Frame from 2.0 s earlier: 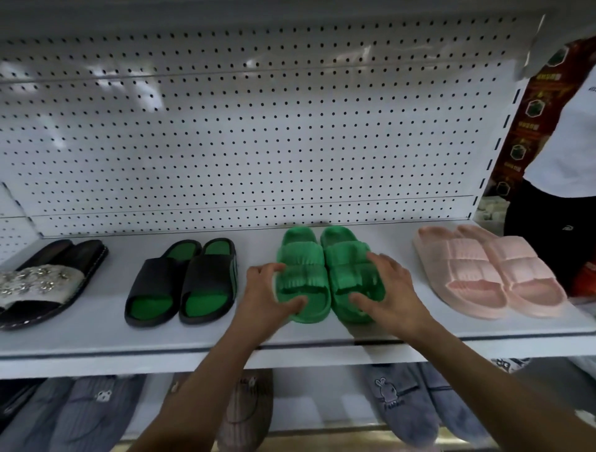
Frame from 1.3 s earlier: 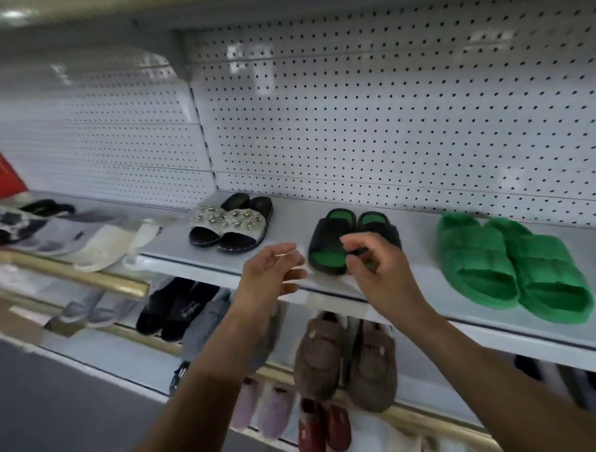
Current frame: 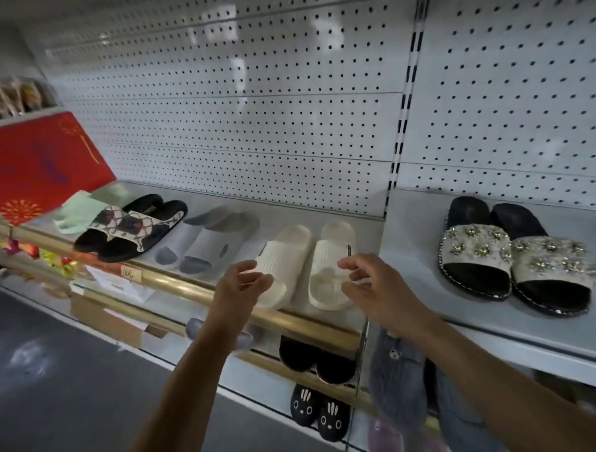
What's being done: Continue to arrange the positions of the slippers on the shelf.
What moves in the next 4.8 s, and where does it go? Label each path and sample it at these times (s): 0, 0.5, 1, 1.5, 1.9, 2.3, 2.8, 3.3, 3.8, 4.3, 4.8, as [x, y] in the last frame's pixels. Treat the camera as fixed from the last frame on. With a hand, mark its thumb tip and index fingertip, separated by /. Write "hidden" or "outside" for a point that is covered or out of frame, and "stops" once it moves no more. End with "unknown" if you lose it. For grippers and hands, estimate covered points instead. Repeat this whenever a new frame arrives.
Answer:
cream ribbed slide slipper: [282, 263] [277, 263] [290, 259] [293, 259] stops
cream ribbed slide slipper: [332, 264] [328, 263] [329, 269] [332, 268] [332, 269] [326, 265] [310, 251] stops
plain gray slide slipper: [184, 239] [184, 239] [184, 239] [184, 239] [184, 239] [184, 239] [187, 233] [204, 240] [197, 238] [204, 239] [204, 239]
plain gray slide slipper: [218, 242] [218, 242] [218, 242] [218, 242] [218, 242] [218, 242] [216, 244] [230, 247] [219, 243] stops
black slide with patterned beige strap: [114, 224] [114, 224] [114, 224] [114, 224] [114, 224] [114, 224] [114, 224] [114, 224] [114, 224] [115, 222] [130, 229]
left hand: [271, 277]/[257, 263] [283, 282]/[274, 230] [291, 274]/[292, 235] [290, 273]/[291, 235] [289, 271]/[284, 231] [247, 251]/[241, 224] [179, 241]/[181, 214] [189, 248]/[196, 221] [172, 242]/[177, 214] [111, 220]/[115, 196] [98, 233]/[116, 201]
right hand: [342, 282]/[336, 263] [296, 265]/[337, 225] [302, 276]/[342, 242] [299, 273]/[341, 243] [307, 265]/[347, 239] [278, 251]/[289, 222] [195, 250]/[219, 222] [211, 255]/[223, 226] [200, 239]/[216, 214] [130, 227]/[145, 205] [116, 242]/[143, 211]

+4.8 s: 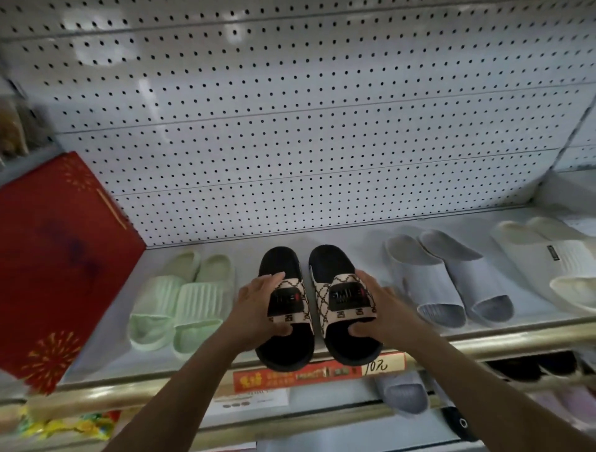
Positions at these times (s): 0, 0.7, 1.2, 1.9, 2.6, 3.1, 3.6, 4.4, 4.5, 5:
black slide with patterned beige strap: [343, 302] [345, 299] [332, 294] stops
pale mint slide slipper: [158, 303] [158, 303] [158, 303] [164, 301] [155, 311] [142, 318] [137, 318] [122, 324] stops
pale mint slide slipper: [202, 308] [202, 308] [202, 308] [202, 306] [207, 306] [194, 311] [195, 310] [186, 313] stops
left hand: [291, 330]/[280, 271] [279, 322]/[274, 274] [276, 328]/[274, 276] [156, 316]/[168, 264] [140, 334]/[165, 283] [133, 343]/[159, 287] [138, 340]/[158, 284] [143, 340]/[156, 285] [150, 319]/[153, 277] [257, 353]/[266, 333]
right hand: [351, 330]/[356, 270] [379, 305]/[368, 284] [364, 299]/[352, 278] [194, 320]/[194, 270] [224, 323]/[205, 277] [213, 323]/[203, 281] [212, 324]/[207, 288] [200, 332]/[209, 296] [206, 324]/[211, 292] [311, 371]/[302, 359]

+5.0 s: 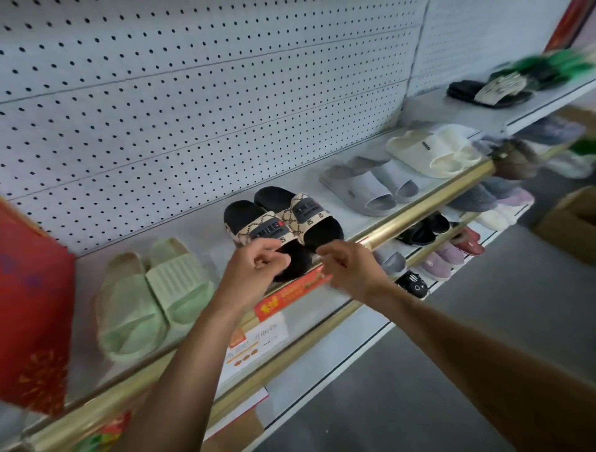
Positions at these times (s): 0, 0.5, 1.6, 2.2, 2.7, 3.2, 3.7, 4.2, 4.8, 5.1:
gray slide with Super lettering: [366, 281] [366, 281] [369, 269] [360, 264] [356, 263] stops
gray slide with Super lettering: [391, 262] [391, 262] [392, 251] [377, 252] [375, 254] [366, 249] stops
black slide with Super lettering: [416, 233] [416, 233] [416, 233] [416, 233] [416, 233] [416, 233] [416, 233] [417, 223] [408, 222] [406, 222]
black slide with Super lettering: [437, 223] [437, 223] [437, 223] [437, 223] [437, 223] [437, 223] [437, 223] [433, 213] [424, 211] [423, 212]
left hand: [287, 258]/[285, 243] [434, 277]/[425, 272] [395, 284]/[352, 264] [386, 281]/[343, 261] [379, 281]/[341, 260] [376, 280]/[342, 258] [396, 257]/[370, 247] [442, 245]/[437, 233] [427, 240]/[424, 239] [424, 241]/[421, 238]
right hand: [328, 257]/[317, 254] [480, 278]/[469, 275] [398, 269]/[394, 236] [383, 274]/[383, 239] [389, 276]/[380, 240] [384, 271]/[373, 239] [411, 257]/[402, 237] [455, 239]/[442, 227] [440, 228]/[436, 226] [442, 227]/[434, 225]

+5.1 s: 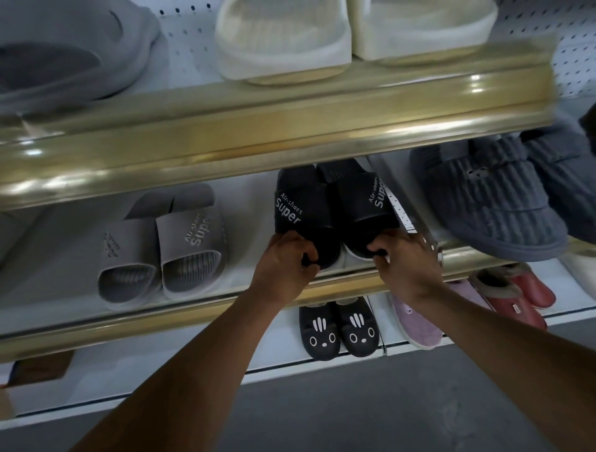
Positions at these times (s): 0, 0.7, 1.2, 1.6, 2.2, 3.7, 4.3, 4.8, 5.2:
gray corduroy fur-lined slipper: [489, 198] [489, 198] [489, 198] [489, 185] [468, 155] [476, 159] stops
gray corduroy fur-lined slipper: [565, 177] [565, 177] [565, 177] [572, 177] [533, 147] [528, 149] stops
left hand: [315, 268]/[314, 260] [401, 275]/[388, 256] [543, 244]/[497, 231] [550, 228]/[505, 215] [511, 190]/[467, 179] outside outside outside outside
right hand: [380, 253]/[369, 243] [450, 286]/[438, 265] outside outside outside outside outside outside outside

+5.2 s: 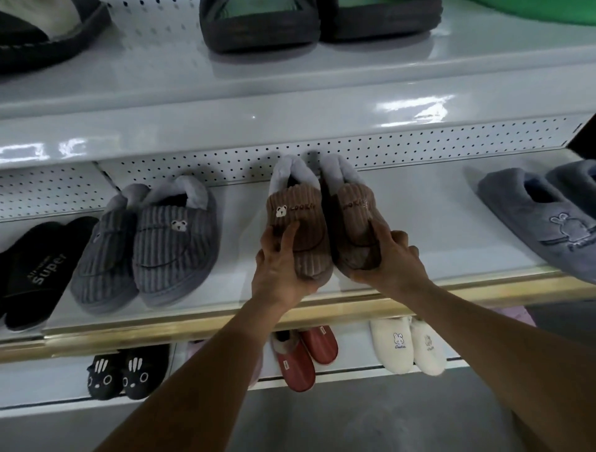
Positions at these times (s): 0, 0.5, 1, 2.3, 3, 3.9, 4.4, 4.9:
brown corduroy fur-lined slipper: [298, 220] [295, 219] [302, 229] [302, 229] [302, 229] [303, 220] [385, 215] [394, 213]
brown corduroy fur-lined slipper: [353, 216] [356, 224] [361, 225] [361, 225] [361, 225] [354, 218] [439, 212] [450, 210]
lavender-gray plush rabbit slipper: [542, 222] [542, 222] [542, 222] [555, 208] [552, 200] stops
lavender-gray plush rabbit slipper: [577, 185] [577, 185] [577, 185] outside outside outside stops
left hand: [322, 281]/[295, 221] [342, 262]/[311, 218] [478, 266]/[458, 228] outside/[558, 179] [573, 227]/[539, 197] [332, 250]/[280, 221] [416, 244]/[360, 207] [421, 246]/[367, 213]
right hand: [349, 274]/[372, 219] [369, 267]/[378, 229] [518, 250]/[513, 230] outside outside [354, 254]/[381, 212] [449, 245]/[458, 206] [463, 240]/[479, 208]

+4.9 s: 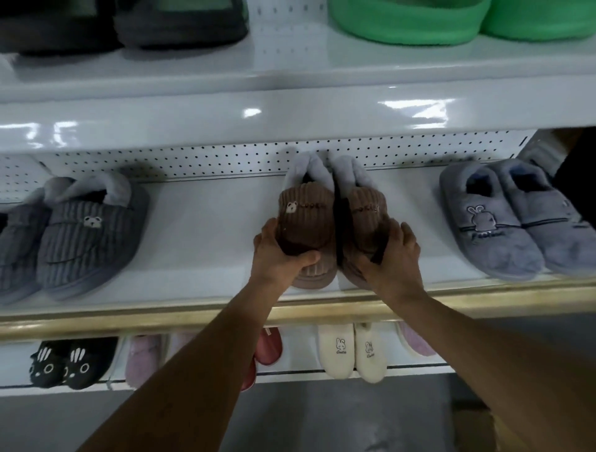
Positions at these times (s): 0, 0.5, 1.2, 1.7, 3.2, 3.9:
gray corduroy fur-lined slipper: [19, 244] [19, 244] [27, 239] [55, 235] [78, 248] hidden
gray corduroy fur-lined slipper: [91, 233] [91, 233] [105, 232] [133, 230] [150, 236] [150, 236]
brown corduroy fur-lined slipper: [362, 220] [339, 203] [339, 203] [339, 203] [365, 225] [371, 231]
left hand: [321, 256]/[280, 219] [128, 266]/[113, 236] [53, 276]/[33, 235] [87, 266]/[58, 228] [305, 261]/[279, 231] [380, 351]/[387, 345]
right hand: [355, 252]/[386, 220] [182, 271]/[185, 238] [85, 281]/[126, 237] [121, 276]/[158, 234] [367, 279]/[387, 235] [418, 356]/[405, 350]

